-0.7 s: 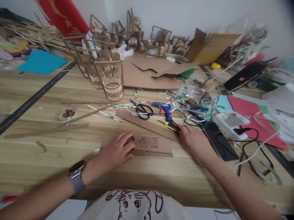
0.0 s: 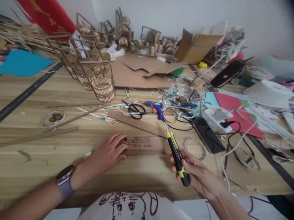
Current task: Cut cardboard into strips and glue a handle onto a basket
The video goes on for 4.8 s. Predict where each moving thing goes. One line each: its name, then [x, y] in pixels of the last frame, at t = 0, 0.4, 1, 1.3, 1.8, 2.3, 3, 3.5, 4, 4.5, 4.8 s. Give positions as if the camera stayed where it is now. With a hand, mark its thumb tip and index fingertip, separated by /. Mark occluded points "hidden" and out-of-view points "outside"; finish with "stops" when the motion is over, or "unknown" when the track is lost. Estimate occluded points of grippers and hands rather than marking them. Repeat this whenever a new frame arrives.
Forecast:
rectangular printed cardboard piece: [130, 145] [130, 144] [130, 144] [128, 144] [128, 145] [128, 144] [128, 145] [127, 145] [127, 155] [126, 155] [126, 153]
yellow and black utility knife: [177, 156] [181, 165] [187, 169] [181, 162] [180, 163] [180, 168] [178, 159] [171, 160] [171, 148] [172, 148] [171, 151]
left hand: [125, 152]/[124, 149] [125, 152]/[124, 148] [125, 153]/[125, 148] [123, 152]/[123, 147] [122, 152]/[123, 147] [123, 151]/[124, 147] [110, 155]/[131, 152] [112, 156]/[132, 151] [133, 158]/[143, 150] [136, 161]/[163, 137] [135, 161]/[161, 136]
right hand: [183, 160]/[174, 150] [183, 166]/[177, 171] [184, 167]/[181, 168] [182, 169]/[177, 155] [185, 168]/[177, 155] [184, 173]/[177, 157] [180, 164]/[175, 151] [174, 167]/[168, 152] [173, 151]/[168, 141] [173, 152]/[167, 141] [174, 156]/[167, 145]

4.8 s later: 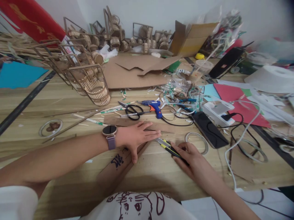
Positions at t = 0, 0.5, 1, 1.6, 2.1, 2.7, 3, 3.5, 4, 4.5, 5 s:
rectangular printed cardboard piece: [126, 156] [126, 157] [125, 157] [125, 157] [126, 157] [127, 156] [127, 155] [124, 160] [125, 158] [127, 153] [134, 153]
yellow and black utility knife: [172, 150] [170, 155] [167, 161] [160, 170] [150, 181] [138, 189] [138, 188] [164, 186] [174, 165] [179, 166] [179, 166]
long plain cardboard strip: [133, 123] [133, 123] [133, 123] [133, 123] [133, 123] [133, 123] [133, 123] [133, 123] [133, 123] [138, 127] [147, 122]
thin printed cardboard strip: hidden hidden hidden hidden hidden hidden hidden hidden [125, 145] [95, 139] [95, 139]
right hand: [175, 154]/[167, 144] [173, 161]/[166, 148] [170, 166]/[163, 152] [167, 176]/[158, 160] [159, 183]/[148, 171] [146, 186]/[133, 181] [148, 186]/[133, 182] [173, 186]/[159, 176] [182, 167]/[170, 156] [167, 142]/[162, 133] [185, 124]/[180, 123]

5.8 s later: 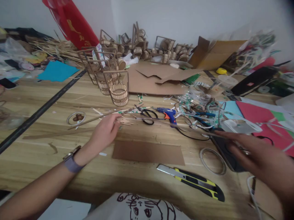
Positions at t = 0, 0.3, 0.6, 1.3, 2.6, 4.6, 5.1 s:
rectangular printed cardboard piece: [148, 153] [148, 153] [147, 155] [148, 147] [150, 147] stops
long plain cardboard strip: [175, 125] [152, 152] [151, 149] [150, 143] [151, 143] [158, 142] [159, 142]
left hand: [118, 121]/[121, 117] [126, 154]/[123, 143] [125, 158]/[127, 151] [122, 148]/[128, 147] [119, 146]/[127, 146] [139, 140]/[157, 147] [142, 142]/[156, 148]
right hand: [225, 145]/[213, 133] [179, 159]/[170, 150] [179, 158]/[172, 148] [180, 147]/[173, 140] [184, 148]/[174, 140] unknown

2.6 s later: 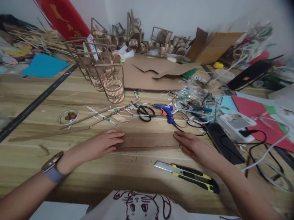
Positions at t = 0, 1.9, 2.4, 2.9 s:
long plain cardboard strip: [148, 140] [155, 139] [156, 139] [158, 139]
slim black and silver pen: [149, 116] [149, 116] [149, 116] [156, 112]
left hand: [115, 145]/[124, 144] [137, 137]/[154, 144] [140, 140]/[154, 145] [142, 139]/[156, 143]

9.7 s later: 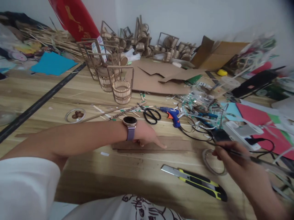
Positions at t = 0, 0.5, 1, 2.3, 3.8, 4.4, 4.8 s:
rectangular printed cardboard piece: [149, 149] [153, 149] [151, 147] [147, 146] [143, 147] stops
yellow and black utility knife: [195, 180] [195, 180] [188, 178] [190, 171] [165, 159] [155, 156] [153, 156]
long plain cardboard strip: [161, 143] [162, 145] [154, 133] stops
slim black and silver pen: [237, 153] [162, 120] stops
left hand: [141, 141]/[164, 148] [149, 149]/[153, 143] [147, 135]/[145, 135] [134, 152]/[142, 140] [139, 137]/[143, 130] [149, 140]/[150, 125] unknown
right hand: [212, 145]/[211, 145] [171, 124]/[170, 122] [194, 185]/[184, 171] [178, 166]/[166, 155] [159, 158]/[154, 156] [155, 157]/[153, 155] [155, 157]/[153, 156]

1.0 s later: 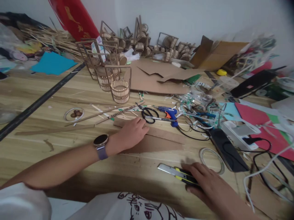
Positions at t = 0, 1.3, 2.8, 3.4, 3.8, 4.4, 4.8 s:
rectangular printed cardboard piece: [148, 145] [144, 145] [140, 145] stops
yellow and black utility knife: [185, 177] [184, 168] [160, 157] [151, 154] [150, 154] [148, 154] [144, 153]
left hand: [144, 134]/[143, 134] [131, 151]/[139, 139] [137, 136]/[140, 129] [147, 139]/[148, 125] unknown
right hand: [191, 183]/[181, 170] [174, 164]/[163, 153] [155, 157]/[152, 155] [152, 156]/[150, 154] [152, 156]/[151, 155] [154, 156]/[149, 153] [159, 156]/[149, 153]

